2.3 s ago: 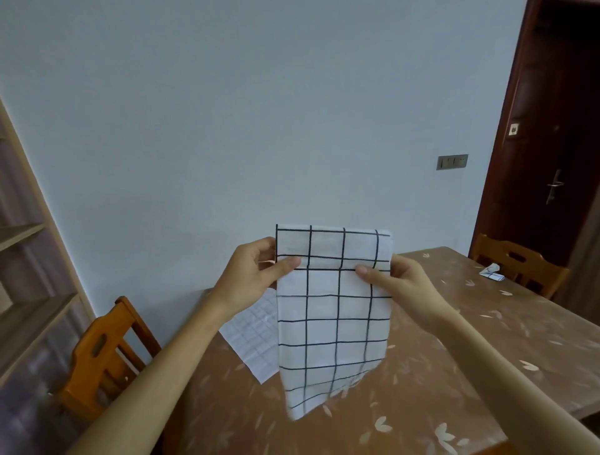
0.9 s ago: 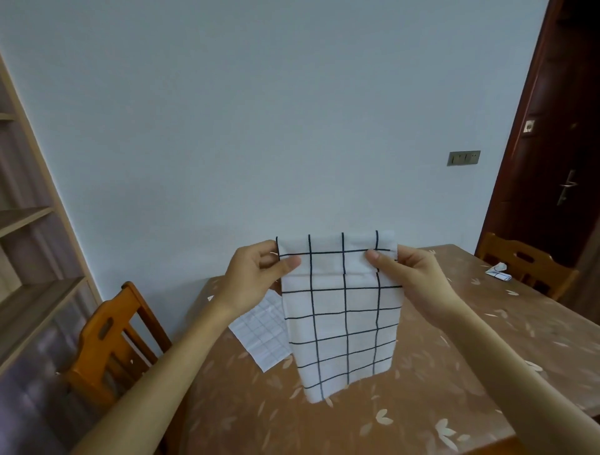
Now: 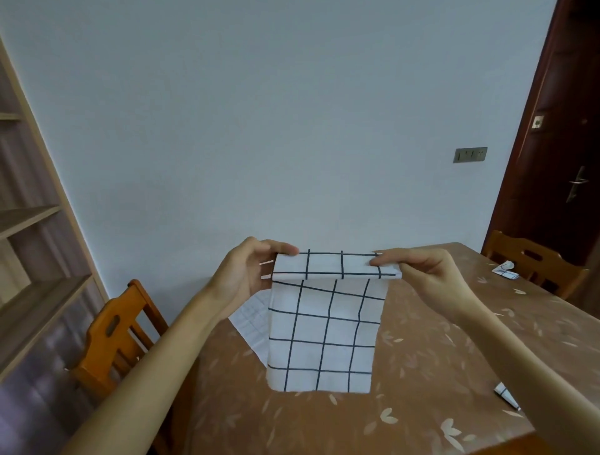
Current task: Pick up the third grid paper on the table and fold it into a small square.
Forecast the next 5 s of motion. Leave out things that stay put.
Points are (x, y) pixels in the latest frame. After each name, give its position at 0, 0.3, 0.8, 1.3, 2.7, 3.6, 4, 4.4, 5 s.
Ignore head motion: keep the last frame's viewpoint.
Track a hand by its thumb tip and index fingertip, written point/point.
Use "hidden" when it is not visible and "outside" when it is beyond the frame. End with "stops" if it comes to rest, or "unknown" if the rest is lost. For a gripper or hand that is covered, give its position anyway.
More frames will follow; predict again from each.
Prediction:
white cloth with bold black grid: (328, 319) (328, 288) (341, 301) (333, 310) (338, 271) (331, 273) (339, 288) (332, 277) (325, 281)
left hand: (272, 247)/(298, 255) (299, 256)/(298, 226) (306, 267)/(306, 248) (274, 250)/(299, 251) (293, 280)/(294, 271) (293, 257)/(296, 252) (310, 301)/(316, 288) (332, 292)/(338, 277) (329, 293)/(339, 275)
right hand: (391, 264)/(374, 260) (388, 241)/(367, 235) (373, 253)/(362, 257) (381, 268)/(364, 259) (382, 243)/(393, 267) (385, 249)/(355, 258) (368, 265)/(362, 258) (360, 257)/(344, 254) (348, 276)/(345, 251)

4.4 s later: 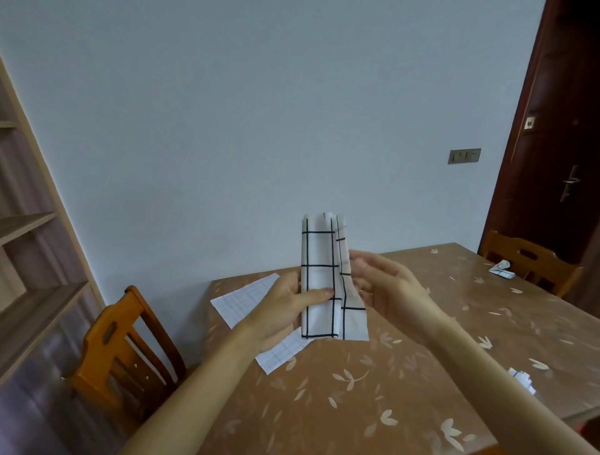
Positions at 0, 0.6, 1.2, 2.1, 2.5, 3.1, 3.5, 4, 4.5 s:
white cloth with bold black grid: (328, 279) (322, 283) (334, 301) (337, 298) (348, 305) (348, 316) (343, 322) (345, 321) (332, 318)
left hand: (329, 293)/(334, 279) (326, 295)/(335, 277) (346, 303)/(354, 305) (325, 291)/(332, 278) (346, 299)/(349, 280) (331, 297)/(345, 289) (338, 299)/(342, 292) (354, 332)/(354, 302) (338, 329)/(341, 303)
right hand: (356, 259)/(340, 256) (344, 278)/(341, 253) (334, 277)/(333, 283) (347, 288)/(338, 279) (340, 293)/(346, 290) (369, 298)/(351, 291) (359, 308)/(345, 288) (356, 316)/(351, 308) (360, 312)/(341, 299)

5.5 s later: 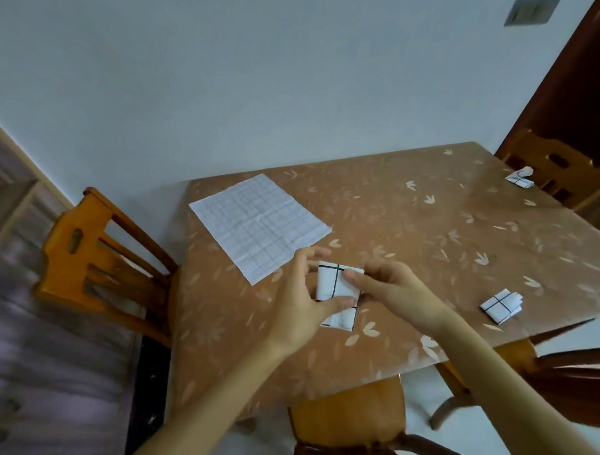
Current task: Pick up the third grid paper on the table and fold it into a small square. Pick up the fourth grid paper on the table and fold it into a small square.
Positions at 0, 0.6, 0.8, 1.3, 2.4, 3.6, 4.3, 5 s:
white cloth with bold black grid: (338, 294) (355, 325) (339, 333) (338, 340) stops
white cloth with finer grid: (258, 225) (258, 225) (258, 225) (258, 225) (258, 225) (258, 225) (258, 225) (225, 247)
left hand: (354, 296)/(330, 256) (341, 320)/(346, 325) (326, 328)/(323, 314) (323, 350)/(330, 337) (328, 355)/(316, 338) (115, 333)/(121, 316) (219, 269)/(232, 254) (219, 286)/(233, 279)
right hand: (348, 270)/(341, 283) (361, 301)/(365, 316) (348, 323)/(357, 331) (345, 325)/(357, 326) (356, 353)/(349, 333) (191, 322)/(192, 308) (251, 279)/(262, 267) (235, 276)/(253, 277)

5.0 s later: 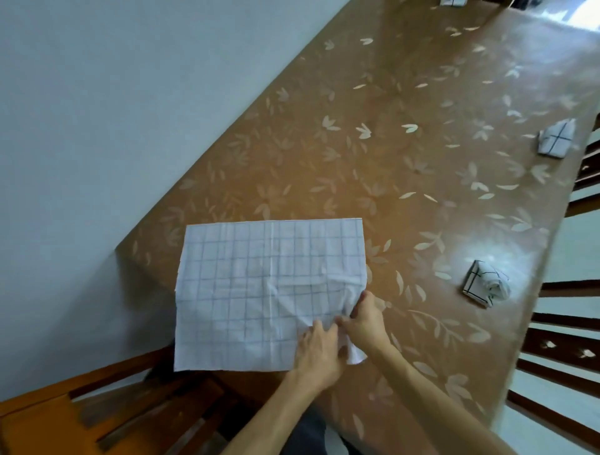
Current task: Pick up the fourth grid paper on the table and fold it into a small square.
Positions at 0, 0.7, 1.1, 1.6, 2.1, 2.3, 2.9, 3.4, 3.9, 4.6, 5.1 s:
white cloth with finer grid: (271, 293) (315, 293) (364, 221) (326, 172) (298, 154) (289, 166) (267, 130) (300, 177) (352, 173) (368, 184) (372, 175)
left hand: (342, 346)/(338, 322) (346, 236)/(353, 204) (348, 140)/(298, 118) (345, 28)/outside unknown
right hand: (338, 318)/(352, 298) (380, 230)/(357, 232) (459, 104)/(453, 45) outside unknown

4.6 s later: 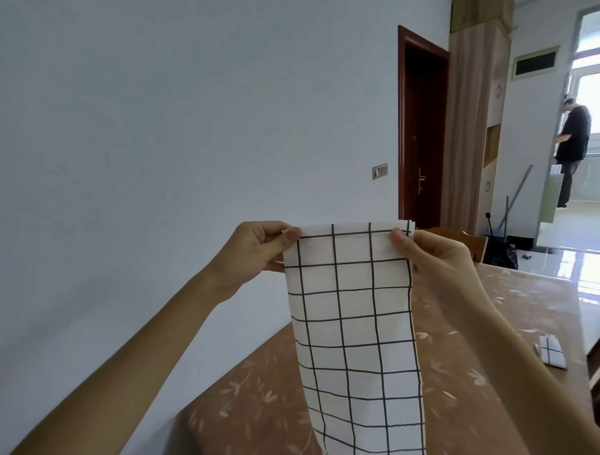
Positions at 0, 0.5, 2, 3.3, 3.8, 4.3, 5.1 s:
white cloth with finer grid: (356, 336) (356, 332) (349, 331) (382, 334) (383, 316) (370, 299) (377, 318)
left hand: (297, 229)/(307, 240) (289, 226)/(297, 237) (299, 248)/(302, 246) (340, 339)/(339, 343) (322, 362)/(328, 381) (296, 374)/(301, 394) (323, 296)/(303, 273)
right hand: (393, 225)/(393, 248) (391, 228)/(381, 244) (381, 251)/(374, 262) (400, 202)/(393, 209) (423, 180)/(412, 195) (419, 182)/(410, 198) (371, 217)/(371, 234)

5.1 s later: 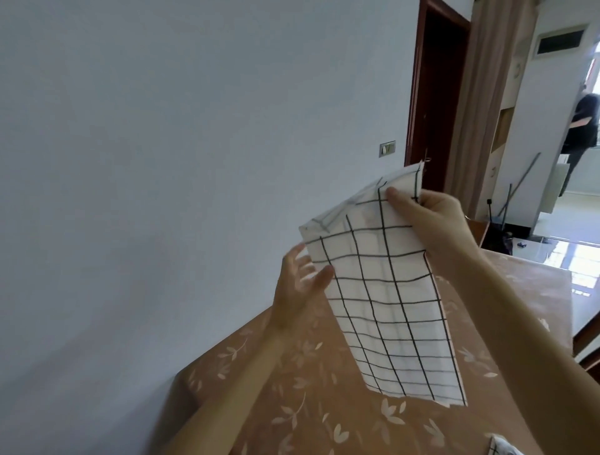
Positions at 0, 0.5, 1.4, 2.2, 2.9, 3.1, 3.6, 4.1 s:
white cloth with finer grid: (386, 291) (342, 308) (364, 311) (361, 321) (347, 314) (350, 311) (358, 329) (339, 320)
left hand: (333, 266)/(311, 243) (325, 209)/(316, 236) (301, 230)/(313, 223) (306, 229)/(306, 215) (301, 251)/(302, 239) (292, 234)/(305, 236) (303, 223)/(326, 251) (308, 253)/(312, 225)
right hand: (389, 187)/(386, 206) (391, 212)/(382, 216) (393, 225)/(384, 239) (441, 211)/(404, 209) (394, 240)/(384, 227) (401, 235)/(393, 219) (395, 238)/(388, 221) (408, 244)/(391, 210)

